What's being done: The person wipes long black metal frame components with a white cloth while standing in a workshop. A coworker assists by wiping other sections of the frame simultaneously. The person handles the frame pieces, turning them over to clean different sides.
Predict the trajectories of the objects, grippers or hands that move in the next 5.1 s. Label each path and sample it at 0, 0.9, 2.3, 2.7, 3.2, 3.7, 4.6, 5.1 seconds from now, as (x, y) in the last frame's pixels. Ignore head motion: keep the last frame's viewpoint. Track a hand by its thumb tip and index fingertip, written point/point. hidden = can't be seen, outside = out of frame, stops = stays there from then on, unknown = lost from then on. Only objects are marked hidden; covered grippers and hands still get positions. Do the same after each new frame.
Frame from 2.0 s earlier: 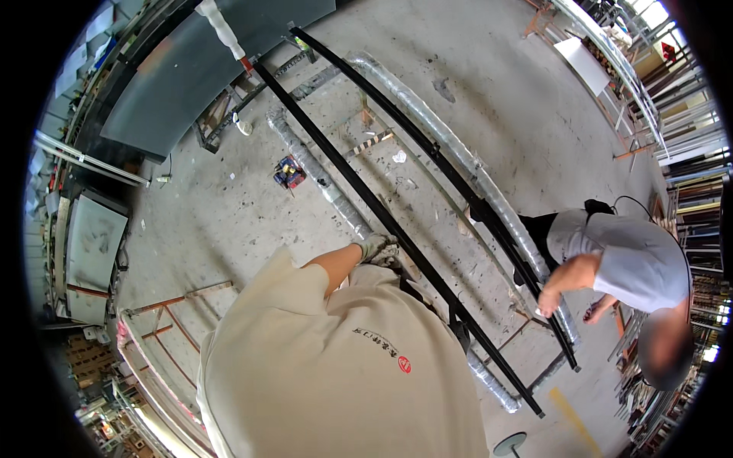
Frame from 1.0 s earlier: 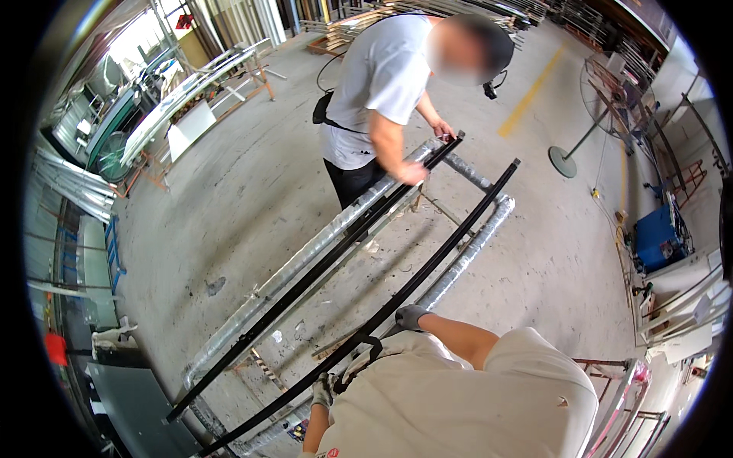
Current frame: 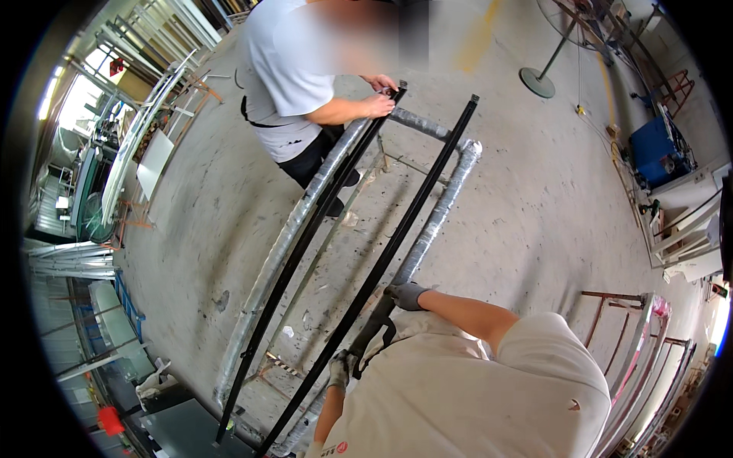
stained white cloth: (347, 361) (423, 307) (446, 194) (454, 162) (468, 111) (470, 116) (465, 130) (467, 120)
left hand: (345, 352)/(347, 355) (428, 296)/(428, 297) (447, 185)/(447, 191) (430, 155)/(442, 157) (470, 113)/(464, 104) (473, 121)/(468, 114) (470, 131)/(462, 125) (467, 119)/(461, 117)
right hand: (395, 300)/(388, 293) (445, 296)/(444, 289) (493, 136)/(492, 140) (480, 125)/(478, 129) (496, 113)/(495, 118) (474, 99)/(472, 105) (486, 100)/(483, 104) (497, 127)/(495, 130)

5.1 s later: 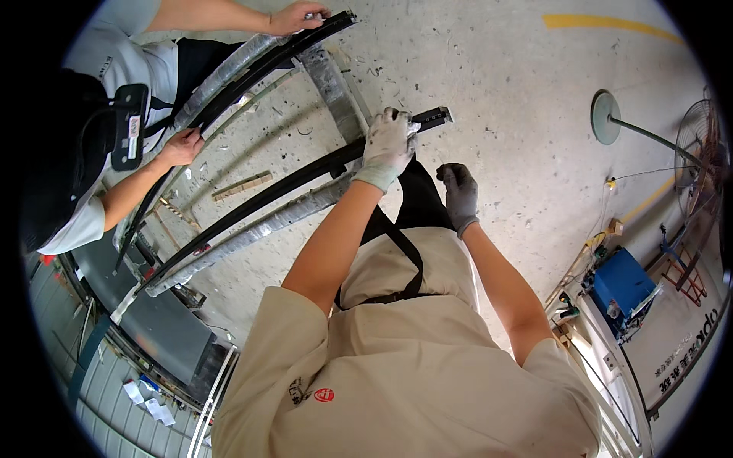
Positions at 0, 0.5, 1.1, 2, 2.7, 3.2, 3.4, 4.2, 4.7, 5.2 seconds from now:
long black metal frame bar: (266, 197) (266, 197) (266, 197) (266, 197) (266, 197) (266, 197) (266, 197) (266, 197) (266, 197) (199, 243)
stained white cloth: (409, 132) (384, 148) (375, 157) (378, 135) (403, 130) (411, 114) (403, 118) (244, 198) (225, 210) (193, 248)
left hand: (410, 131)/(406, 120) (367, 134)/(382, 129) (368, 145)/(372, 129) (382, 137)/(384, 127) (399, 132)/(397, 126) (423, 123)/(417, 118) (412, 126)/(407, 125) (258, 209)/(255, 199) (233, 223)/(230, 208) (195, 251)/(191, 245)
right hand: (447, 169)/(444, 167) (402, 155)/(406, 145) (387, 155)/(389, 148) (413, 162)/(416, 154) (444, 120)/(461, 105) (434, 113)/(425, 97) (438, 111)/(421, 100) (459, 106)/(441, 89) (289, 146)/(289, 136) (297, 147)/(296, 139)

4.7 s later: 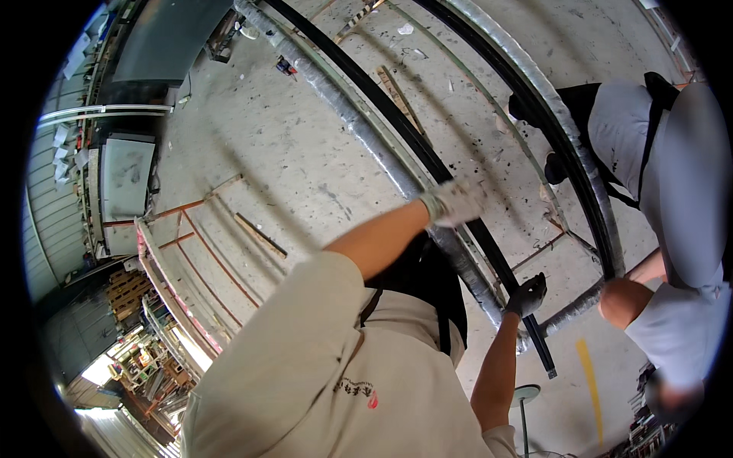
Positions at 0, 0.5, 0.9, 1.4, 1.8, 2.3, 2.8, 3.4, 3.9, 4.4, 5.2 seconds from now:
long black metal frame bar: (399, 123) (390, 143) (374, 128) (368, 107) (373, 99) (383, 97) (380, 100) stops
stained white cloth: (472, 199) (374, 103) (323, 51) (301, 30) stops
left hand: (459, 216)/(474, 207) (370, 108)/(378, 100) (319, 55)/(328, 49) (303, 29)/(308, 20) stops
right hand: (537, 278)/(542, 273) (536, 284)/(539, 278) (539, 293)/(544, 291) (389, 113)/(391, 99) (371, 95)/(372, 86) (366, 87)/(369, 86) (368, 91)/(370, 89) (362, 86)/(367, 79) (369, 92)/(373, 89) (371, 94)/(375, 92) (374, 95)/(378, 95)

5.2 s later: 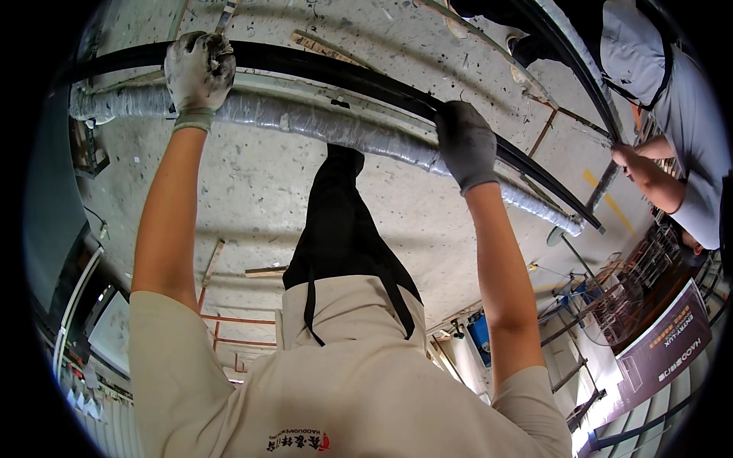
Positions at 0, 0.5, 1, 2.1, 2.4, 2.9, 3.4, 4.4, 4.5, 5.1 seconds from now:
long black metal frame bar: (341, 74) (341, 73) (334, 73) (340, 68) (352, 52) (355, 71) (346, 68) (446, 101) (447, 103) (449, 92)
stained white cloth: (220, 57) (221, 56) (220, 60) (215, 59) (215, 58) (174, 67) (180, 68) (191, 72) (198, 68) (264, 72)
left hand: (225, 55)/(217, 36) (225, 54)/(219, 37) (224, 58)/(217, 38) (223, 56)/(214, 40) (223, 56)/(214, 42) (178, 58)/(179, 52) (182, 59)/(182, 53) (199, 63)/(196, 58) (217, 66)/(207, 62) (277, 70)/(274, 56)
right hand: (440, 115)/(442, 111) (424, 107)/(429, 102) (406, 97)/(411, 93) (415, 107)/(434, 94) (431, 96)/(453, 73) (483, 68)/(465, 71) (418, 70)/(429, 84) (413, 101)/(440, 77) (412, 99)/(435, 76) (436, 89)/(439, 82)

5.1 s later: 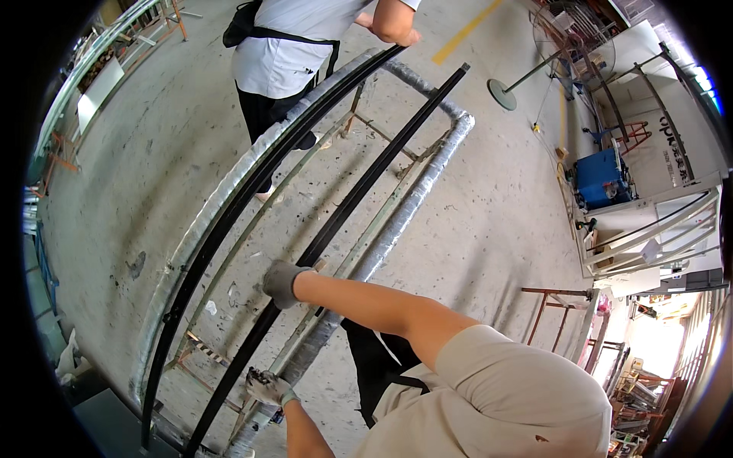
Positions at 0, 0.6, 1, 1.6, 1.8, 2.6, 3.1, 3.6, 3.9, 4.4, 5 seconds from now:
long black metal frame bar: (300, 269) (307, 255) stops
stained white cloth: (259, 380) (265, 380) (263, 374) (258, 380) (259, 385) (257, 390) (300, 287) (352, 189) (349, 193) (357, 186) (341, 211)
left hand: (260, 374)/(252, 372) (257, 373)/(255, 373) (263, 368)/(258, 365) (260, 377)/(251, 373) (260, 381)/(252, 377) (253, 386)/(247, 385) (292, 279)/(294, 277) (356, 199)/(355, 187) (349, 195)/(348, 193) (358, 190)/(358, 191) (344, 220)/(337, 207)
right hand: (284, 301)/(282, 293) (349, 249)/(356, 248) (351, 243)/(361, 242) (350, 246)/(358, 245) (346, 246)/(354, 246) stops

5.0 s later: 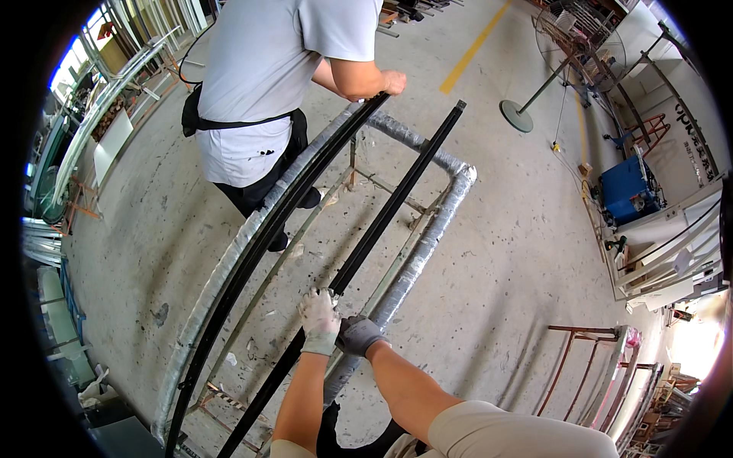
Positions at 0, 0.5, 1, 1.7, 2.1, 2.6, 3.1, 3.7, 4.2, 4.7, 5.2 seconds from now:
stained white cloth: (329, 299) (326, 306) (319, 307) (309, 296) (318, 291) (318, 289) (314, 291) (287, 339) (273, 365) (242, 407) (286, 347)
left hand: (333, 308)/(325, 296) (335, 306)/(328, 306) (331, 317)/(323, 305) (331, 301)/(327, 296) (332, 304)/(327, 290) (334, 303)/(326, 283) (338, 303)/(326, 282) (303, 348)/(293, 329) (279, 372)/(275, 352) (251, 419)/(243, 390) (291, 352)/(285, 331)
right hand: (337, 337)/(344, 329) (340, 336)/(345, 329) (344, 336)/(347, 334) (336, 336)/(342, 331) (336, 335)/(342, 332) (337, 336)/(341, 330) (340, 337)/(344, 333) (343, 331)/(353, 330) (344, 327)/(354, 327) stops

